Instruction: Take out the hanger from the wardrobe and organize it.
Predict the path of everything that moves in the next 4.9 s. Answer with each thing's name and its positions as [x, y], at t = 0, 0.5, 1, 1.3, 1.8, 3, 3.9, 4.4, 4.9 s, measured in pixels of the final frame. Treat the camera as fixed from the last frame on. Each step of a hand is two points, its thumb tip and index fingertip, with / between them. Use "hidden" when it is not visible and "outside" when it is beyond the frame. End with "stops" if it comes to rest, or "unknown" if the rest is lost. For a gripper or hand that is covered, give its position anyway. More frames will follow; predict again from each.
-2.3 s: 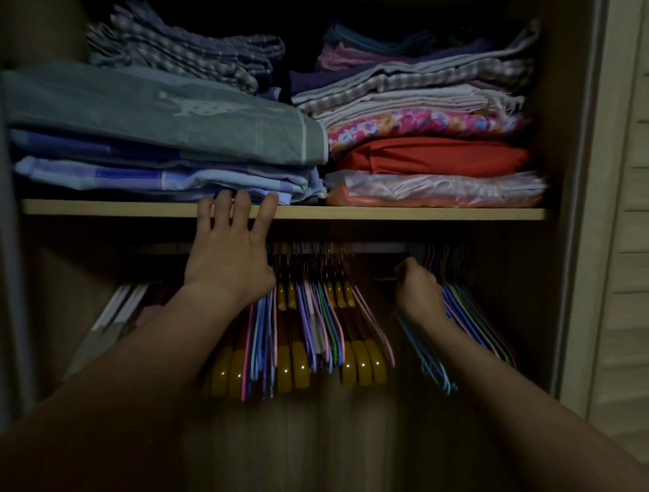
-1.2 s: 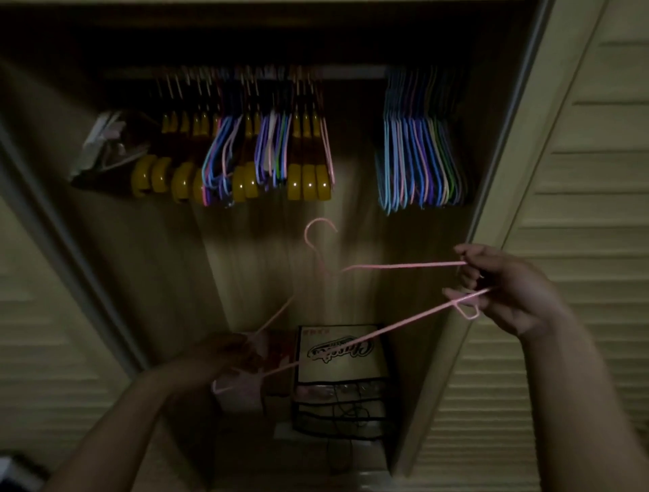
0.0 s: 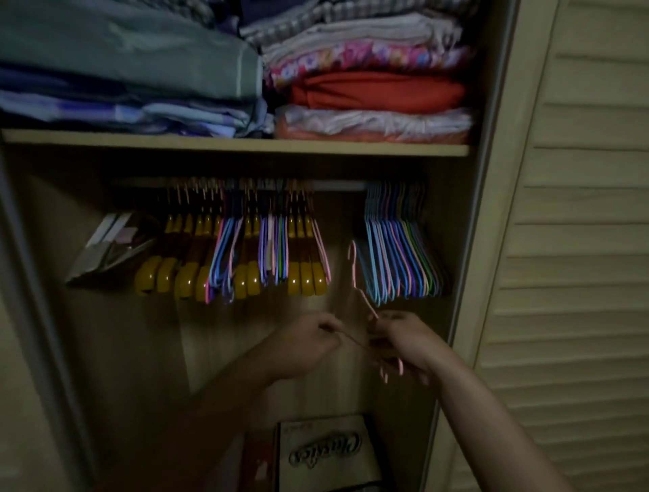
pink wire hanger: [370, 320] [348, 226] [355, 225] [359, 223] [366, 225] hidden hidden hidden hidden
pink wire hanger: [319, 249] [319, 249] [319, 249] [319, 249] [319, 246] [350, 232] [361, 338] [272, 365] [264, 411]
left hand: [342, 336]/[347, 334] [286, 249]/[291, 240] [271, 248]/[279, 247] [288, 257]/[295, 255] [314, 273]/[320, 277] [273, 283]/[281, 285] [268, 341]/[270, 341] unknown
right hand: [370, 324]/[363, 326] [348, 233]/[343, 232] [355, 245]/[357, 239] [364, 257]/[365, 252] [322, 262]/[326, 270] [350, 251]/[351, 239] [358, 288]/[362, 279] [349, 302]/[349, 319] [318, 358]/[319, 371]

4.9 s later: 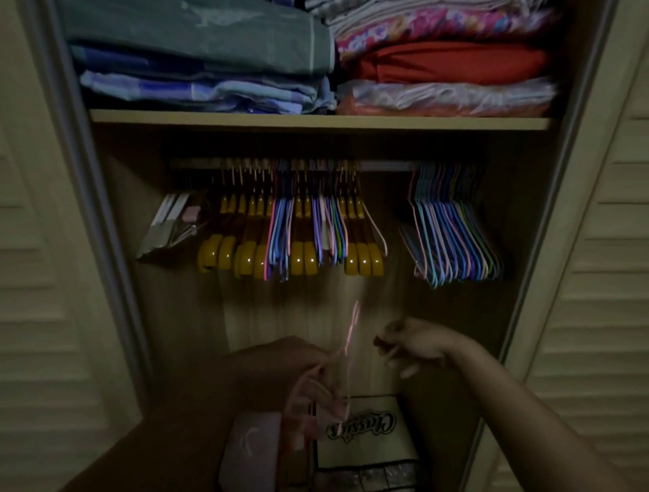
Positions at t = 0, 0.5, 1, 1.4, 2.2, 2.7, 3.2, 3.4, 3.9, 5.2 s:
pink wire hanger: [322, 385] [425, 320] [407, 239] [406, 205] [412, 211] [414, 223] stops
pale pink wire hanger: [376, 229] [376, 229] [376, 229] [376, 229] [376, 229] [387, 218] [394, 229] [403, 311] [368, 442] [423, 339]
left hand: [351, 370]/[349, 388] [438, 304]/[451, 319] [441, 239]/[448, 250] [378, 244]/[385, 241] [330, 252]/[337, 249] [314, 256]/[323, 257] [324, 301]/[322, 306] [331, 363]/[337, 365] outside [380, 319]/[370, 291]
right hand: [381, 337]/[380, 349] [433, 296]/[428, 323] [441, 278]/[437, 243] [420, 223]/[424, 197] [424, 229]/[429, 216] [395, 228]/[396, 210] [407, 213]/[403, 197] [425, 289]/[420, 282] [468, 372]/[450, 373] [428, 350]/[419, 362]

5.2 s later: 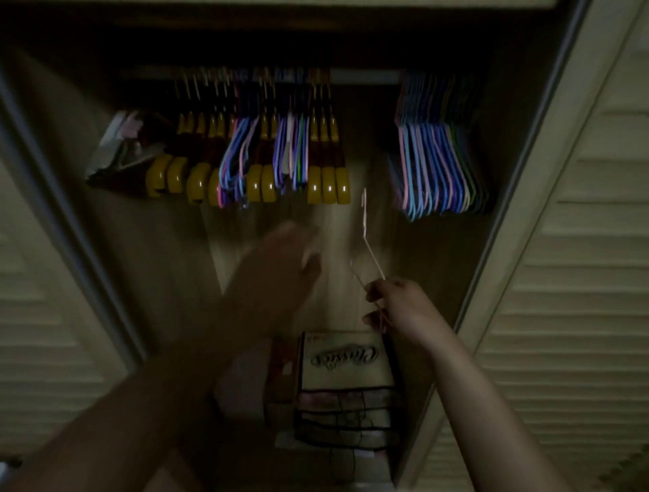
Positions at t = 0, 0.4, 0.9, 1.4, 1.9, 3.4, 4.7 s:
pale pink wire hanger: [373, 271] [381, 137] [380, 130] [401, 119] [391, 116] hidden hidden
gold hanger: [340, 164] [340, 164] [340, 164] [340, 164] [340, 162] [358, 297] [236, 138]
left hand: [320, 246]/[316, 217] [252, 55]/outside [254, 67]/outside [254, 70]/outside [253, 75]/outside [259, 88]/outside [79, 160]/[72, 195]
right hand: [379, 282]/[368, 294] [389, 168]/[378, 183] [385, 161]/[386, 165] [415, 148]/[416, 151] [348, 141]/[347, 130] [377, 282]/[381, 281] [373, 124]/[383, 108]

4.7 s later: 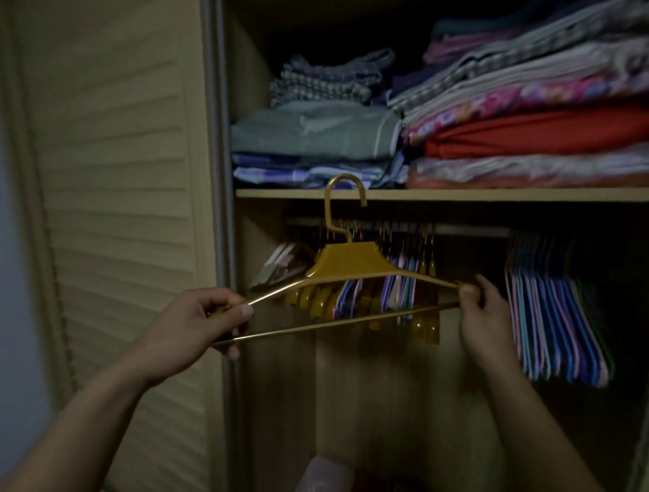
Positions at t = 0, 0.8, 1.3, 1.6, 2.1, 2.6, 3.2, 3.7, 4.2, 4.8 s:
gold hanger: [350, 282] [254, 248] [258, 241] [248, 244] [261, 255] [272, 277] [290, 252] [294, 258] [287, 268] hidden
left hand: [258, 304]/[247, 319] [225, 273]/[221, 281] [240, 265]/[238, 270] [234, 266]/[231, 268] [244, 287]/[244, 283] [260, 311]/[258, 305] [295, 267]/[291, 254] [295, 279]/[296, 260] [296, 297]/[300, 279] [349, 224]/[345, 171]
right hand: [466, 283]/[478, 268] [358, 288]/[360, 276] [342, 292]/[343, 284] [338, 290]/[340, 278] [335, 297]/[337, 287] [350, 313]/[347, 310] [355, 315]/[349, 312] [355, 310]/[349, 310] [417, 362]/[415, 350] [422, 309]/[443, 297]

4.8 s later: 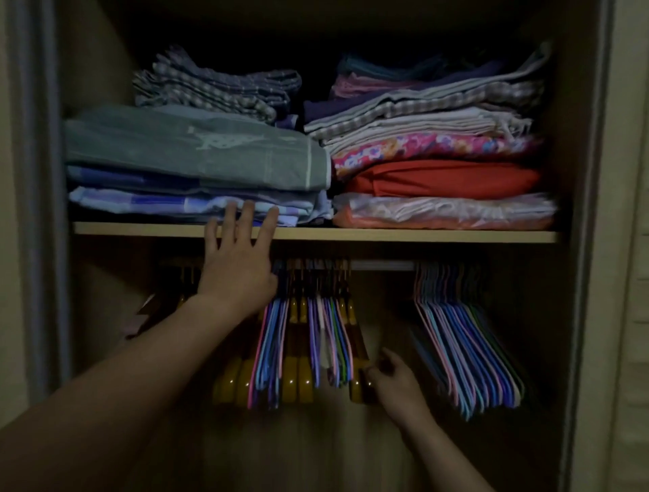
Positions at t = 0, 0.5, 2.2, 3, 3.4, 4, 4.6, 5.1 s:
gold hanger: [362, 352] [356, 354] outside outside outside outside [178, 354] [199, 323]
left hand: [274, 270]/[269, 203] [280, 278]/[267, 208] outside outside outside [136, 463]/[92, 486] [155, 368]/[124, 362] [191, 341]/[174, 341]
right hand: [365, 364]/[379, 343] [348, 361]/[368, 339] [379, 488]/outside outside [354, 471]/[347, 466] [343, 418]/[333, 416] [339, 404]/[330, 399] [328, 374]/[320, 374]

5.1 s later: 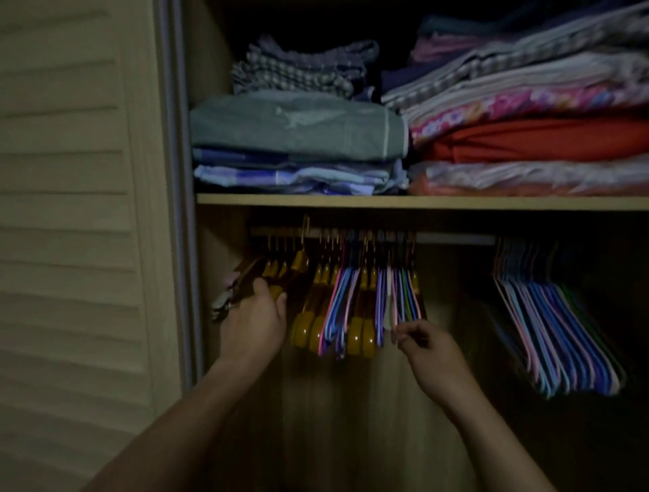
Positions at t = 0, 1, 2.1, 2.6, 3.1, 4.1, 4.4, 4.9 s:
gold hanger: [288, 278] [292, 287] hidden hidden [287, 296] stops
gold hanger: [420, 304] [420, 304] [435, 273] [444, 403] outside outside [220, 413] [211, 415]
left hand: [283, 291]/[269, 291] [293, 298]/[278, 287] [345, 245]/[345, 186] [346, 253]/[343, 193] outside outside/[199, 471] [175, 384]/[187, 377] [172, 380]/[187, 374]
right hand: [399, 332]/[391, 331] [435, 343]/[425, 341] [455, 274]/[458, 262] [465, 387]/[469, 386] outside [397, 398]/[388, 399] [360, 314]/[353, 319] [310, 358]/[287, 322]

